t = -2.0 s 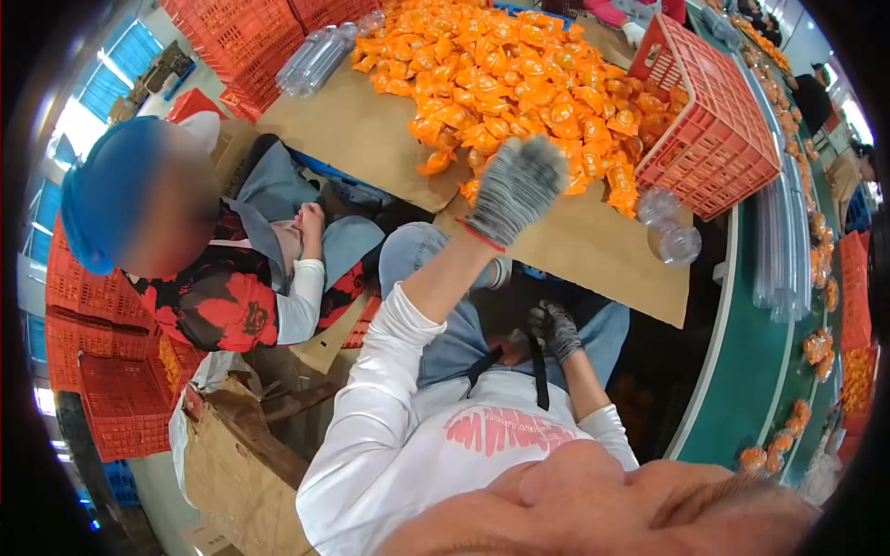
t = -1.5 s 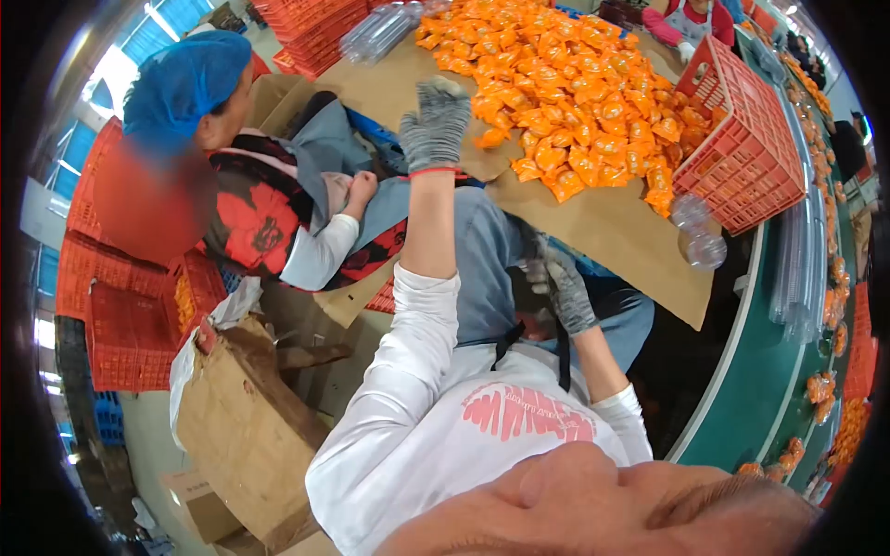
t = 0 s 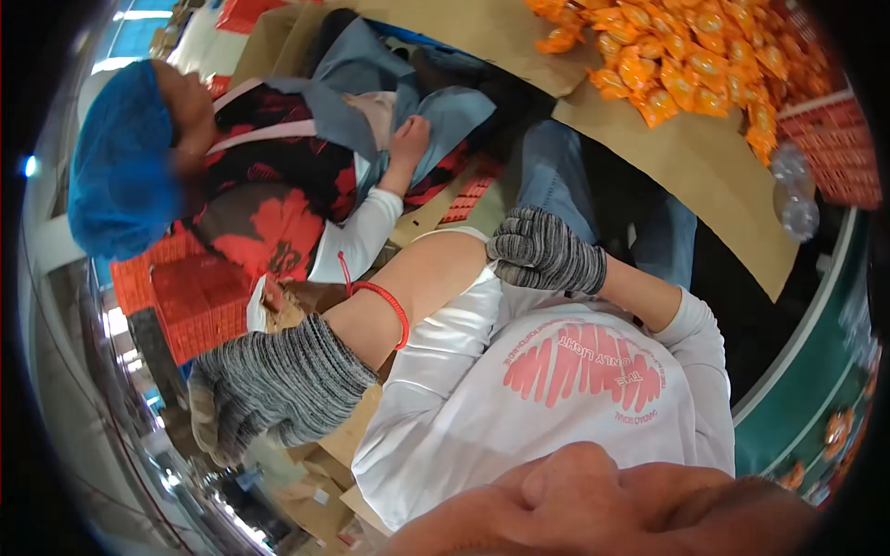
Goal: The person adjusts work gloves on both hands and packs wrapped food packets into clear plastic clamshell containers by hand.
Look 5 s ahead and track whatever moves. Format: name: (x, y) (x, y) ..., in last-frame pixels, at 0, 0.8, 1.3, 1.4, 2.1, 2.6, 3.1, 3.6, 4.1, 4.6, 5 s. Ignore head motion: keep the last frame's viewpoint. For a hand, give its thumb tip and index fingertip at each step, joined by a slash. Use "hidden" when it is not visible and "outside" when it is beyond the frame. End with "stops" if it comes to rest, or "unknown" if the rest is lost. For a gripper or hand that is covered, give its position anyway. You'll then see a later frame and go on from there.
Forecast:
left hand: (271, 196)/(264, 151) (282, 507)/(254, 497) (253, 450)/(230, 436) (248, 442)/(227, 429) (230, 390)/(214, 378) (230, 302)/(219, 290) (382, 64)/(376, 54) (537, 113)/(535, 105) (526, 121)/(529, 119) (543, 125)/(547, 126) (518, 121)/(523, 119)
right hand: (503, 276)/(492, 252) (448, 380)/(428, 372) (446, 360)/(422, 358) (445, 361)/(420, 361) (435, 358)/(410, 360) (448, 343)/(435, 343) (497, 261)/(491, 247) (546, 243)/(546, 230) (533, 275)/(521, 257) (545, 253)/(543, 233) (586, 235)/(583, 221)

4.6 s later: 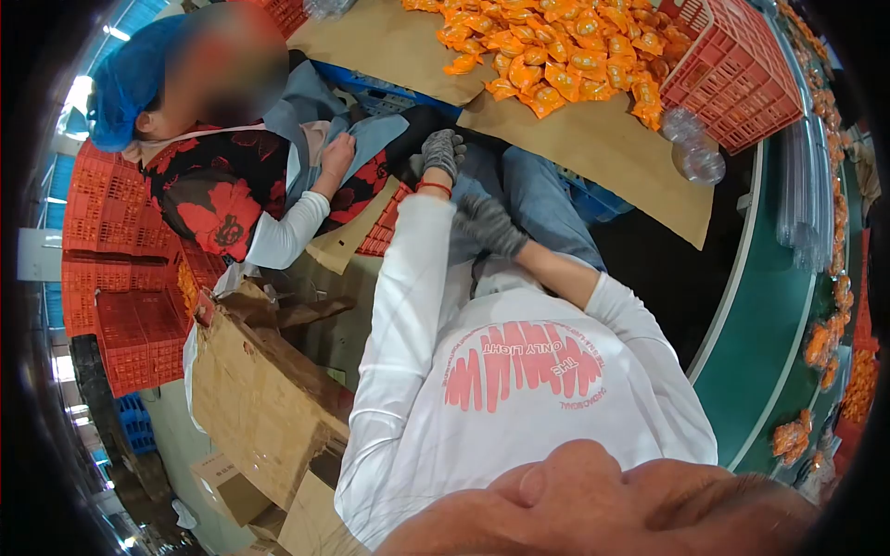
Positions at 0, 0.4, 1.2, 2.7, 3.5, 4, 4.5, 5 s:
clear plastic clamshell container: hidden hidden (694, 151) (691, 124) (614, 114) (617, 114) (603, 114) (613, 109)
left hand: (448, 129)/(452, 131) (425, 123)/(430, 123) (448, 94)/(454, 96) (480, 89)/(486, 92) (581, 120)/(579, 112) (589, 112)/(592, 97) (568, 93)/(575, 73) (575, 52)/(565, 44)
right hand: (451, 226)/(449, 210) (483, 194)/(481, 186) (605, 165)/(606, 158) (682, 135)/(685, 128) (613, 154)/(612, 140) (623, 147)/(617, 134) (599, 98)/(599, 83) (607, 132)/(609, 118)

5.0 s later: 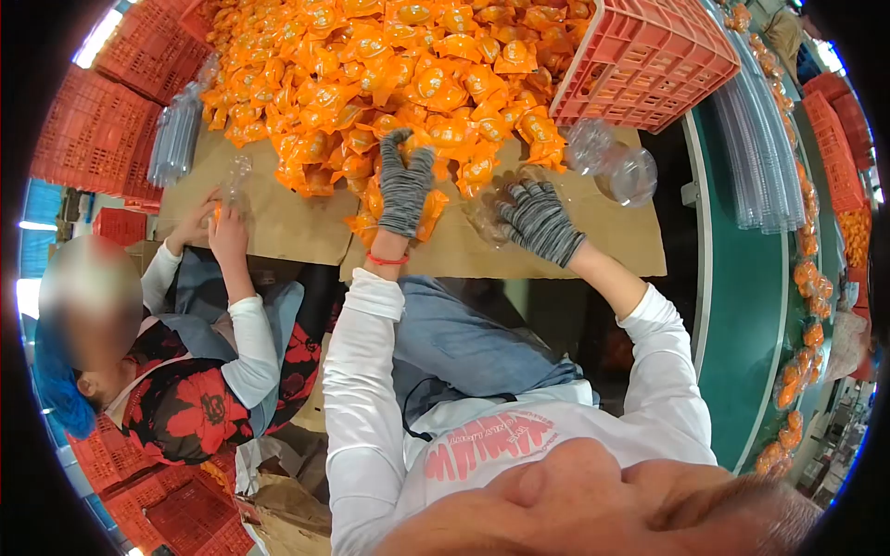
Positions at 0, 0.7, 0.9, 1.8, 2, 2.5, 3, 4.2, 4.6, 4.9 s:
clear plastic clamshell container: (503, 206) (535, 238) (535, 238) (535, 238) (514, 215) (520, 224) (506, 196) (507, 236) (507, 186) (499, 162)
orange wrapped food packet: (477, 170) (475, 189) (520, 236) (502, 232) (501, 226) (499, 214) (494, 206) (472, 195) (469, 195) (437, 174)
orange wrapped food packet: hidden hidden (472, 170) (459, 187) (477, 149) hidden hidden hidden hidden hidden
orange wrapped food packet: hidden hidden hidden hidden hidden (489, 158) (540, 135) (540, 232) (508, 220) (502, 218)
left hand: (427, 150)/(412, 137) (490, 210)/(466, 167) (514, 256)/(513, 211) (502, 258)/(493, 215) (502, 251)/(488, 209) (503, 233)/(483, 200) (498, 228)/(475, 198) (489, 224)/(449, 186) (480, 224)/(470, 189) (452, 189)/(444, 162)
right hand: (507, 224)/(502, 200) (489, 179)/(477, 144) (487, 181)/(480, 144) (467, 205)/(458, 170) (508, 159)/(507, 136) (486, 180)/(486, 147) (555, 109)/(544, 98) (533, 243)/(535, 213) (516, 233)/(511, 207) (518, 227)/(512, 207)

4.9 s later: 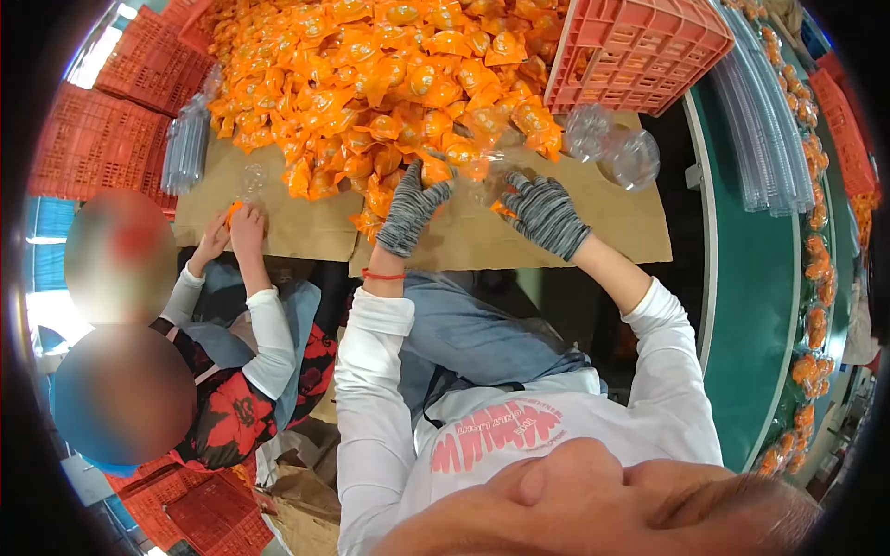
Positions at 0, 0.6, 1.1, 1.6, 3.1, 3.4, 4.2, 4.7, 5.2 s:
clear plastic clamshell container: (487, 156) (497, 152) (502, 151) (485, 159) (487, 138) (506, 147) (492, 146) stops
orange wrapped food packet: (434, 170) (467, 145) (488, 167) (506, 180) (491, 173) (485, 167) (487, 172) (488, 178) (498, 180)
orange wrapped food packet: (501, 208) (517, 203) (529, 188) (523, 189) (521, 179) (522, 180) (515, 191) (509, 170) (511, 168)
left hand: (448, 184)/(440, 157) (485, 152)/(462, 132) (503, 182)/(478, 154) (518, 198)/(500, 164) (502, 178)/(476, 154) (492, 170)/(465, 155) (490, 167)/(475, 156) (490, 175)/(477, 159) (517, 202)/(488, 156)
right hand: (517, 217)/(510, 197) (525, 213)/(517, 190) (526, 175)/(529, 163) (512, 199)/(521, 179) (516, 190)/(525, 164) (511, 190)/(524, 172) (511, 203)/(524, 164) (505, 179)/(522, 172) (506, 184)/(523, 176)

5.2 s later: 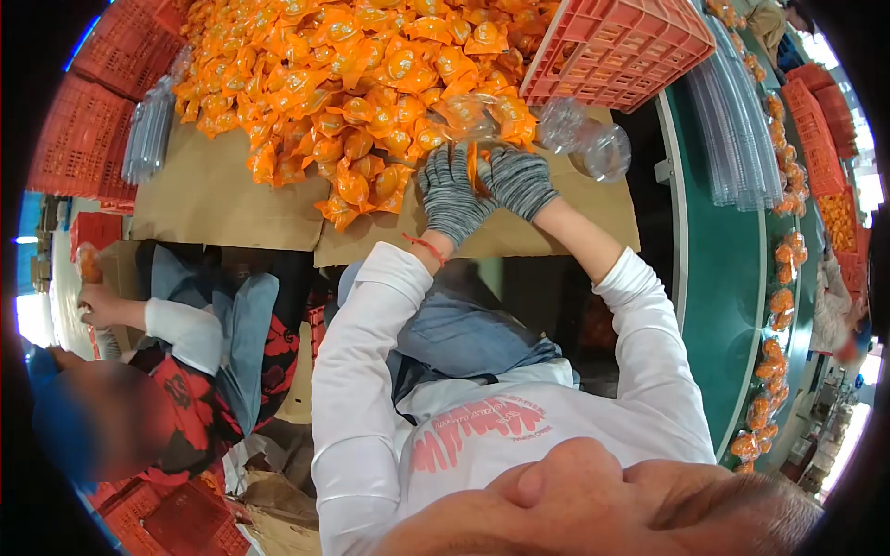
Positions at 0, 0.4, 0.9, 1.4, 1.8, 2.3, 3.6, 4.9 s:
clear plastic clamshell container: (470, 129) (483, 141) (473, 165) (491, 167) (490, 165) (487, 168) stops
orange wrapped food packet: (473, 167) (473, 167) (475, 176) (491, 180) (490, 171) (488, 172) (481, 172) (480, 172)
left hand: (490, 190)/(463, 142) (491, 183)/(453, 144) (493, 193)/(453, 146) (507, 200)/(470, 155) (491, 188)/(474, 159) (487, 185)/(488, 194) (482, 187)/(490, 190) (475, 180)/(486, 186)
right hand: (480, 171)/(497, 164) (499, 119)/(515, 101) (501, 178)/(492, 150) (492, 159)/(490, 147) (492, 155)/(485, 133) (494, 155)/(484, 141) (491, 160)/(484, 147) (495, 164)/(486, 147)

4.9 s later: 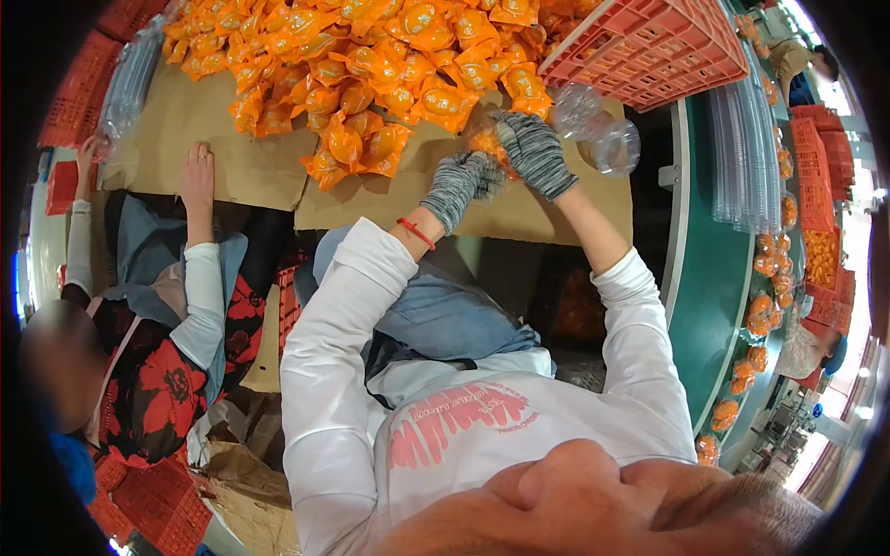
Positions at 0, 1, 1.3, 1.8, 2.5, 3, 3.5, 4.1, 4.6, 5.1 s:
clear plastic clamshell container: (489, 145) (487, 141) (522, 172) hidden hidden hidden hidden hidden hidden hidden
orange wrapped food packet: (487, 145) (511, 160) (519, 165) hidden hidden hidden hidden hidden hidden hidden
clear plastic clamshell container: (595, 131) (595, 131) (595, 131) (595, 131) (600, 130) (595, 125) (501, 175) (504, 171) (491, 155) (490, 150)
orange wrapped food packet: (444, 104) (444, 104) (444, 104) (444, 104) (444, 104) (444, 104) (457, 104) (460, 129) (441, 121) (461, 134)
left hand: (480, 152)/(490, 160) (494, 177)/(491, 183) (517, 196)/(515, 206) (509, 182)/(511, 190) (491, 159)/(494, 164) (486, 156)/(488, 161) (447, 126)/(453, 93) (456, 147)/(458, 106) (466, 120)/(459, 105) (473, 138)/(467, 117)
right hand: (504, 139)/(497, 120) (484, 153)/(493, 125) (510, 174)/(514, 138) (727, 294)/(738, 281) (586, 149)/(584, 129) (600, 141)/(604, 130) (500, 233)/(487, 216) (504, 227)/(495, 211) (482, 207)/(470, 195) (484, 206)/(473, 193)

